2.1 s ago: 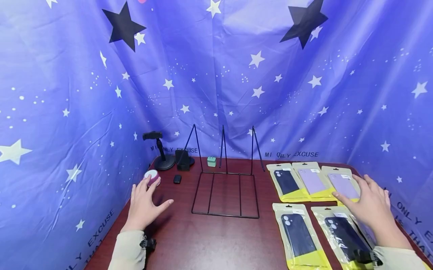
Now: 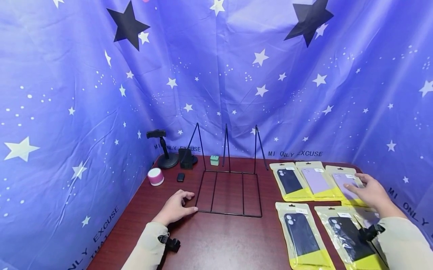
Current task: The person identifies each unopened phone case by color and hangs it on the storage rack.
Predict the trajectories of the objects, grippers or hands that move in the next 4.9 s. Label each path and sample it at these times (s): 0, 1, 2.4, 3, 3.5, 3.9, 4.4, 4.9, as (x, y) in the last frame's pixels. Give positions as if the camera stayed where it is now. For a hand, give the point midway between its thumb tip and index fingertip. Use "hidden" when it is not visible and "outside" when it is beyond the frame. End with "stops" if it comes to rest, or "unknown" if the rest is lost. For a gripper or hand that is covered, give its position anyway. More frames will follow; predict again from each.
purple phone case in yellow pouch: (346, 184) (346, 184) (350, 184) (357, 170) (357, 155) (343, 147) (336, 150) (331, 157)
right hand: (358, 179) (358, 186) (360, 185) (364, 165) (365, 151) (352, 142) (349, 144) (346, 150)

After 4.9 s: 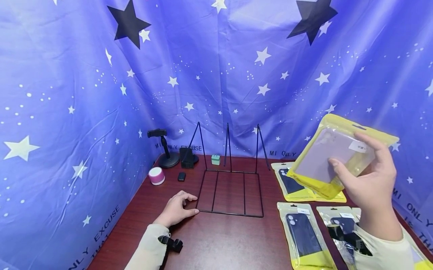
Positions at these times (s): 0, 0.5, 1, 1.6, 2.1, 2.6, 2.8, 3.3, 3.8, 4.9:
purple phone case in yellow pouch: (335, 157) (315, 167) (290, 180) (270, 188) (256, 195) (246, 196) (243, 198) (238, 197) (229, 194) (226, 177)
right hand: (350, 150) (327, 159) (300, 172) (279, 178) (265, 184) (255, 188) (251, 189) (246, 189) (236, 186) (233, 167)

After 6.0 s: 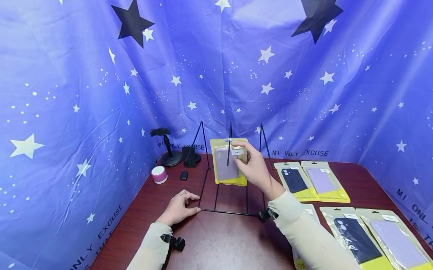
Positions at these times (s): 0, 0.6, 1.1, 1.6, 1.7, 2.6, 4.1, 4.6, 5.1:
purple phone case in yellow pouch: (229, 162) (230, 155) (230, 151) (230, 149) stops
right hand: (237, 152) (238, 144) (239, 141) (238, 139) (238, 139) (244, 144) (313, 149) (336, 147) (344, 152)

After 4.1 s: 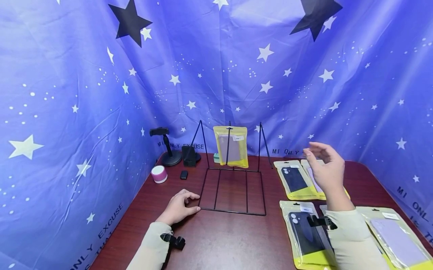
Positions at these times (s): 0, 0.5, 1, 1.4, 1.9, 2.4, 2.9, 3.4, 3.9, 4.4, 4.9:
purple phone case in yellow pouch: (315, 180) (315, 180) (315, 180) (315, 180) (315, 180) (315, 180) (315, 180) (315, 180) (323, 180) (326, 178) (330, 177)
right hand: (312, 147) (336, 146) (343, 151) (342, 159) (337, 170) (338, 176) (338, 182) (339, 185) (339, 185) (343, 183) (343, 182)

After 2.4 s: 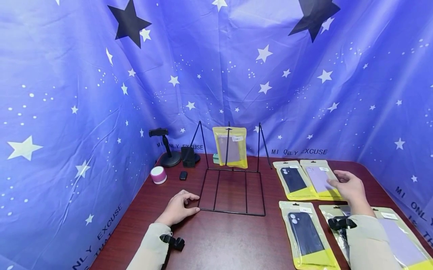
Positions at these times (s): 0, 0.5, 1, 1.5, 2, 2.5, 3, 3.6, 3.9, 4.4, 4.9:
purple phone case in yellow pouch: (321, 179) (321, 179) (321, 179) (322, 180) (325, 178) (328, 177) (332, 172) (339, 159) (346, 152) (344, 147) (346, 144)
right hand: (337, 176) (337, 182) (338, 185) (338, 186) (342, 183) (342, 182) (344, 177) (347, 165) (350, 158) (348, 151) (352, 145)

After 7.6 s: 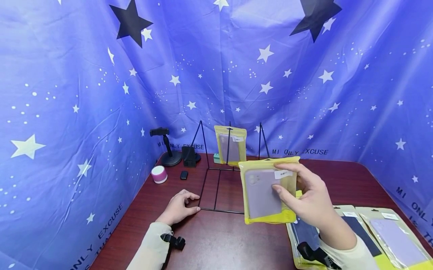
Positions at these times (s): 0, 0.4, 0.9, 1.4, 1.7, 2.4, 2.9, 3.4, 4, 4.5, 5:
purple phone case in yellow pouch: (269, 191) (257, 193) (242, 200) (234, 194) (231, 190) (228, 183) (227, 172) (228, 163) (228, 158) (229, 152) (230, 150)
right hand: (280, 179) (267, 183) (251, 189) (242, 186) (238, 181) (237, 173) (236, 163) (238, 156) (236, 150) (238, 144) (239, 143)

